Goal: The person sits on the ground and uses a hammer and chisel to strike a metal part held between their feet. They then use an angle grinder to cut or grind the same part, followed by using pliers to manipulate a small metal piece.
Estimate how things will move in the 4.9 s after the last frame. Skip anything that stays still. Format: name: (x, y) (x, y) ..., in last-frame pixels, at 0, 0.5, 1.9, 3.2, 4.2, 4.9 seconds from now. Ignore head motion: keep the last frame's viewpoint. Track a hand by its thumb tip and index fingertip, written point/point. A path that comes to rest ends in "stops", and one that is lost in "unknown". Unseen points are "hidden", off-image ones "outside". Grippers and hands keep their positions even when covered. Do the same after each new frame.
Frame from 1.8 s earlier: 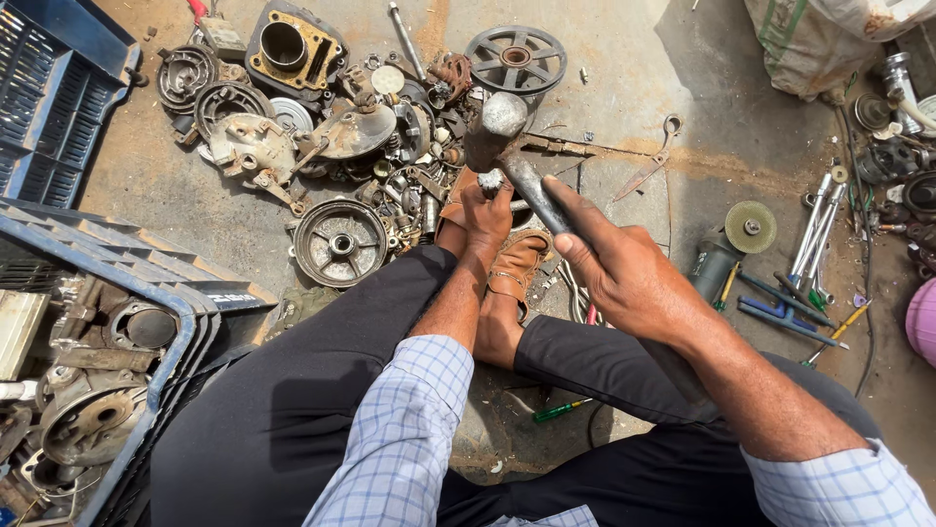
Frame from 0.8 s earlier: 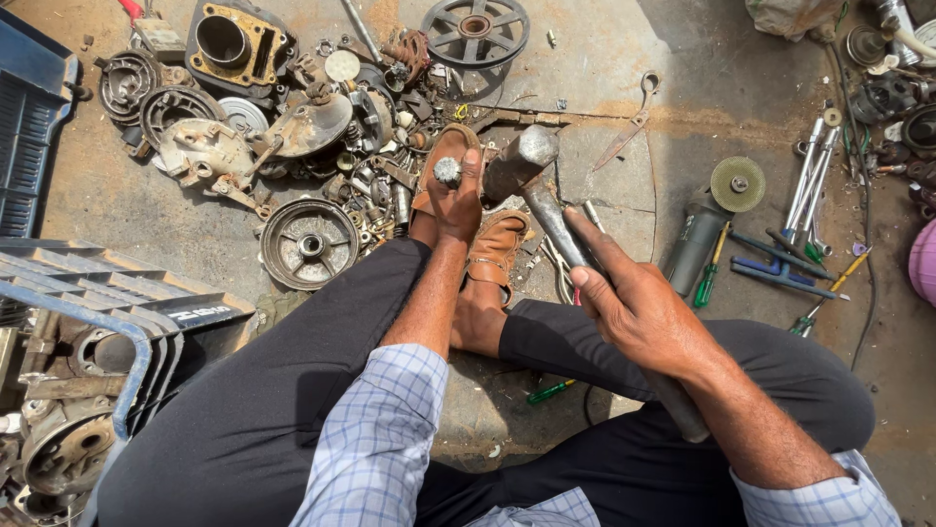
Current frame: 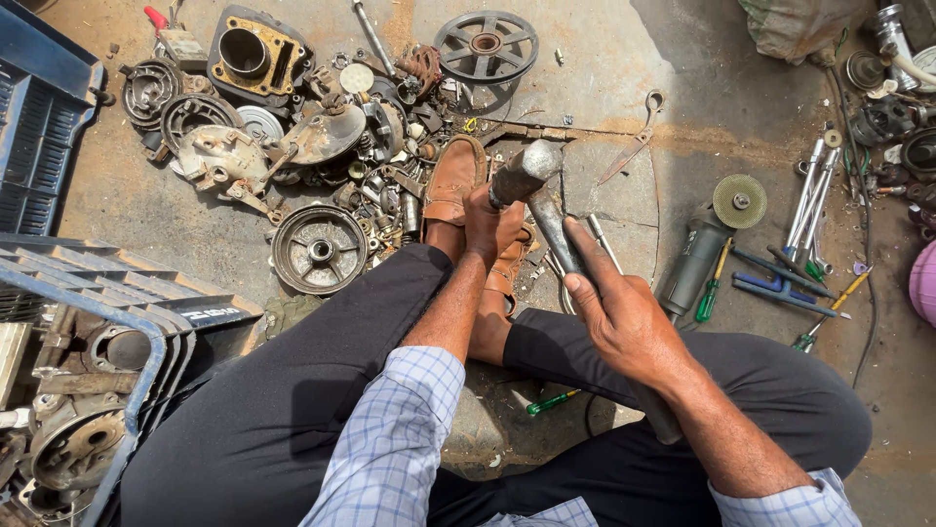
steel sledge hammer: (570, 261) (827, 260) (574, 280) (615, 299) (701, 296) (610, 311)
steel chisel with mushroomed head: (497, 205) (510, 211) (502, 216) (458, 210) (522, 233) (439, 204)
left hand: (518, 194)/(513, 198) (526, 208)/(521, 201) (522, 201)/(527, 201) (488, 194)/(483, 187) (533, 238)/(526, 222) (474, 189)/(476, 201)
right hand: (566, 284)/(572, 225) (839, 311)/(743, 266) (581, 286)/(567, 327) (633, 320)/(602, 343) (681, 360)/(641, 337) (602, 324)/(591, 341)

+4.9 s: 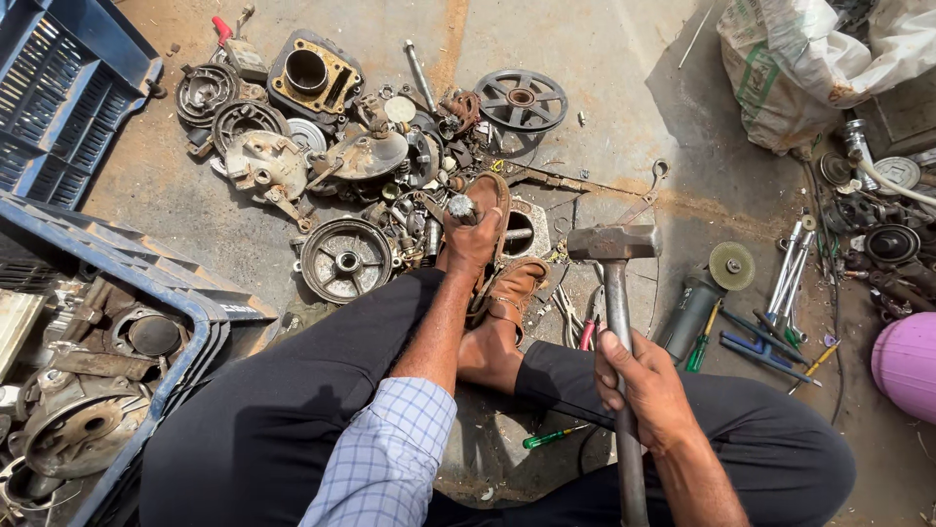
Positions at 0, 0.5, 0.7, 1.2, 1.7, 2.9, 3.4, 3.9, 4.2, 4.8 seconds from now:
steel sledge hammer: (619, 325) (621, 343) (616, 333) (718, 183) (677, 250) (607, 301) (702, 278) (654, 321) (594, 310) (607, 309)
steel chisel with mushroomed head: (464, 217) (486, 219) (495, 222) (515, 227) (513, 233) (497, 220) (530, 247) (529, 255) (527, 257) (511, 238)
left hand: (498, 207)/(498, 218) (516, 218)/(520, 219) (524, 220)/(521, 226) (535, 223)/(525, 236) (534, 227)/(523, 239) (525, 220)/(522, 230) (548, 245)/(538, 243) (552, 250)/(540, 247) (553, 245)/(542, 253) (534, 231)/(528, 239)
right hand: (611, 334)/(598, 353) (596, 358)/(600, 361) (591, 352)/(599, 359) (709, 259)/(658, 268) (691, 280)/(656, 309) (615, 316)/(605, 348) (698, 323)/(659, 328) (660, 341)/(634, 357) (596, 314)/(593, 345) (607, 318)/(593, 350)

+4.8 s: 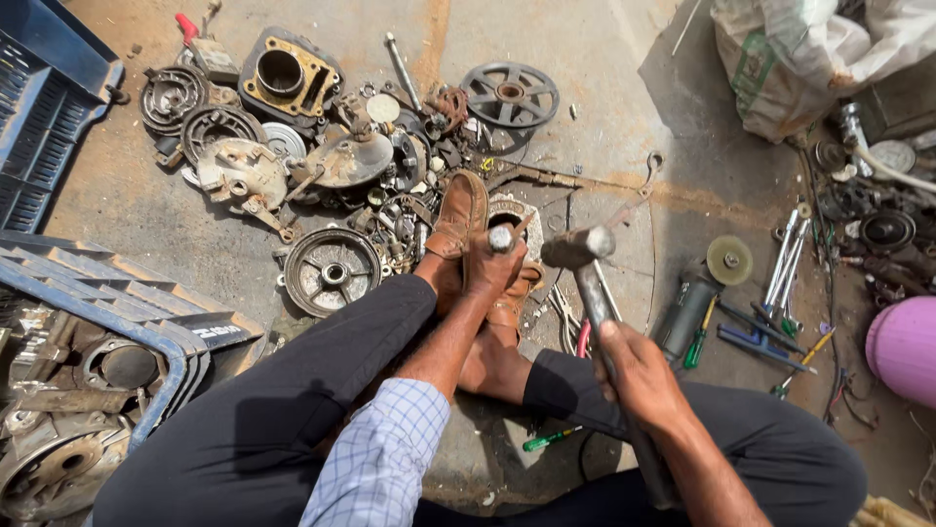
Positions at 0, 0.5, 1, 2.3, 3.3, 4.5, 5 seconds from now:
steel sledge hammer: (603, 322) (652, 306) (655, 288) (648, 324) stops
steel chisel with mushroomed head: (500, 244) (427, 216) (380, 374) (306, 357) (454, 377) (508, 217) (505, 258)
rusty scissors with brass handle: (516, 237) (516, 237) (516, 237) (503, 259) (543, 270) (574, 281) (542, 283)
left hand: (524, 237)/(518, 246) (467, 205)/(455, 229) (407, 336)/(375, 378) (323, 314)/(293, 357) (490, 333)/(456, 377) (560, 236)/(529, 214) (564, 254)/(542, 251)
right hand: (603, 333)/(589, 364) (618, 282)/(617, 289) (621, 278)/(642, 284) (478, 298)/(509, 273) (550, 311)/(545, 306) (606, 334)/(572, 332) (582, 337)/(563, 344)

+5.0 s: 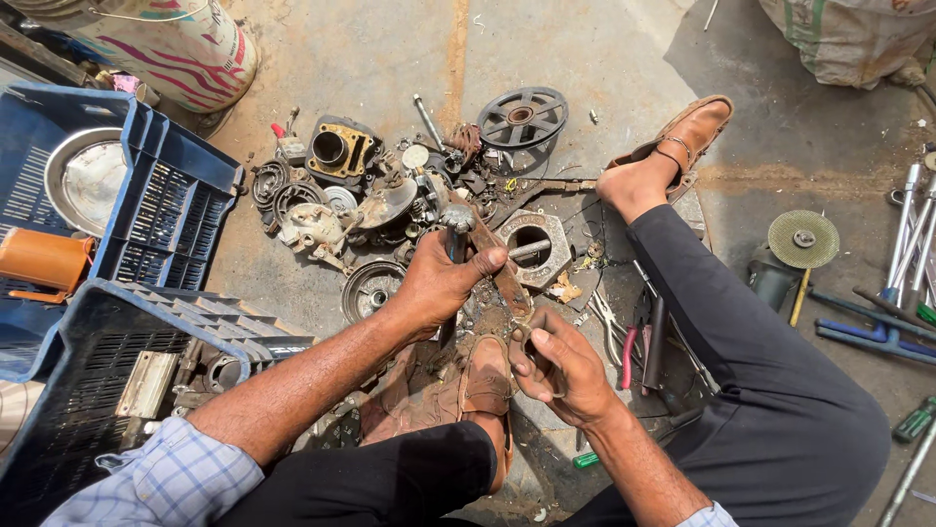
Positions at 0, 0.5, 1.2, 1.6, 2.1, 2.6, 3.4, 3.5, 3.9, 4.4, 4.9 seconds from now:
steel chisel with mushroomed head: (453, 263) (469, 259) (456, 250) (457, 224) (429, 259) (414, 256) (405, 255) (408, 256) (464, 257) (480, 253) (487, 253)
rusty scissors with brass handle: (505, 284) (541, 295) (531, 301) (524, 291) (529, 291) (509, 296) (504, 301) (503, 301) (504, 273) stops
left hand: (503, 252)/(498, 253) (518, 262)/(513, 254) (489, 214)/(489, 241) (485, 185)/(502, 199) (445, 230)/(470, 239) (416, 232)/(443, 240) (411, 226)/(441, 235) (412, 225)/(440, 235) (470, 225)/(489, 240) (492, 226)/(508, 243) (504, 229)/(514, 244)
right hand: (542, 332)/(531, 341) (536, 338)/(542, 330) (516, 323)/(512, 322) (505, 310)/(508, 308) (518, 318)/(528, 315) (513, 325)/(534, 307) (509, 327)/(512, 311) (509, 327)/(511, 289) (502, 333)/(511, 312) (505, 326)/(516, 301) (503, 329)/(515, 305)

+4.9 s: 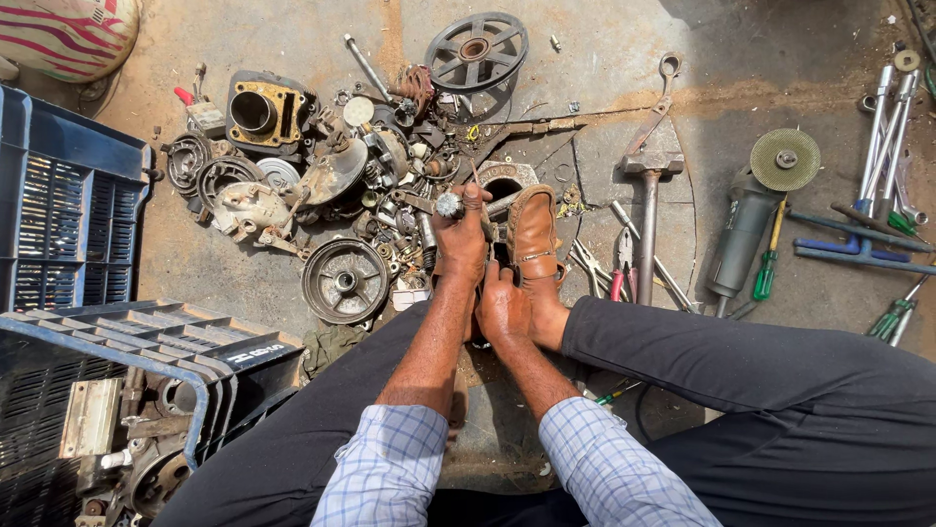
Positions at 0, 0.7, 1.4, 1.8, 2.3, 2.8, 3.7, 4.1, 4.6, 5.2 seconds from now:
steel sledge hammer: (648, 220) (648, 220) (650, 219) (645, 203) (616, 297) (641, 298) (613, 287) (624, 244) (615, 250) (615, 250)
steel chisel with mushroomed head: (459, 215) (472, 210) (483, 216) (499, 225) (534, 231) (523, 222) (453, 191) (427, 253) (427, 243) (422, 235)
rusty scissors with brass handle: (486, 228) (490, 229) (474, 191) stops
left hand: (475, 186)/(488, 201) (506, 193)/(489, 214) (518, 200)/(505, 205) (537, 213)/(531, 209) (545, 232)/(539, 224) (536, 221)/(535, 205) (487, 189)/(477, 195) (423, 210)/(402, 229) (425, 207)/(407, 227) (433, 202)/(412, 224)
right hand: (484, 292)/(494, 265) (483, 295)/(491, 269) (634, 235)/(656, 231) (632, 202)/(645, 203) (598, 324)/(614, 291) (653, 336)/(643, 308) (597, 268)/(602, 280) (614, 222)/(611, 227) (508, 281)/(517, 268) (507, 276)/(512, 268)

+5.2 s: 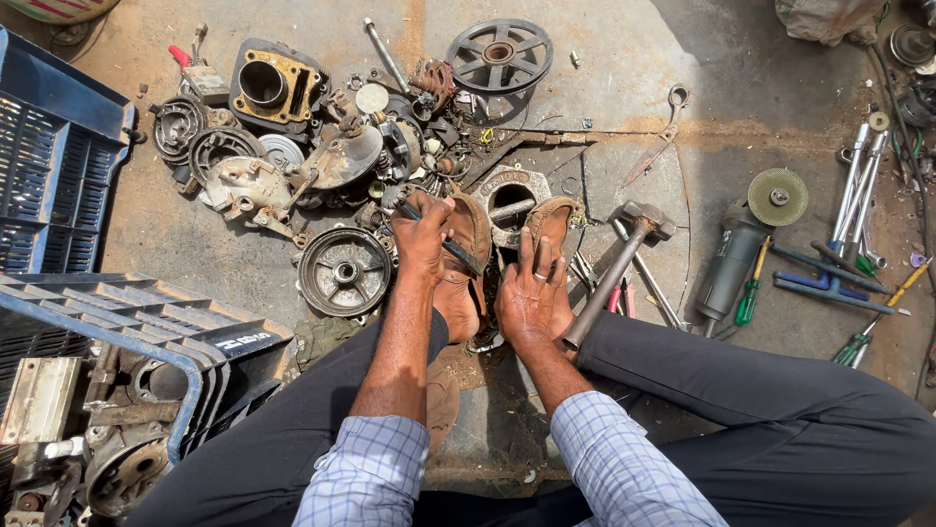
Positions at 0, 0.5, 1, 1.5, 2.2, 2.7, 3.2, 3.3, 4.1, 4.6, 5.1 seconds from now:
steel sledge hammer: (617, 266) (617, 266) (617, 266) (617, 266) (617, 266) (617, 266) (617, 266) (617, 266) (617, 266) (626, 266) (558, 230)
steel chisel with mushroomed head: (434, 234) (438, 230) (461, 225) (458, 225) (454, 227) (460, 221) (461, 214) (462, 213) (461, 205) (472, 202) (487, 204)
rusty scissors with brass handle: (475, 242) (475, 242) (492, 208) (486, 207) (467, 216) (468, 198) (467, 195) (469, 194) (467, 184) (467, 184) hidden
left hand: (449, 202)/(426, 222) (458, 204)/(436, 222) (477, 208)/(464, 225) (480, 207)/(466, 226) (485, 204)/(474, 226) (489, 201)/(481, 218) (490, 193)/(477, 213) (492, 194)/(482, 209) (483, 195)/(486, 183) (499, 192)/(502, 184) (474, 187)/(487, 186)
right hand: (508, 283)/(513, 276) (504, 282)/(509, 277) (500, 282)/(508, 279) (497, 277)/(511, 264) (500, 272)/(512, 268) (497, 274)/(506, 269) (497, 271)/(503, 272) (497, 271)/(503, 273) (570, 252)/(600, 239) (604, 247)/(605, 255) (567, 285)/(561, 201)

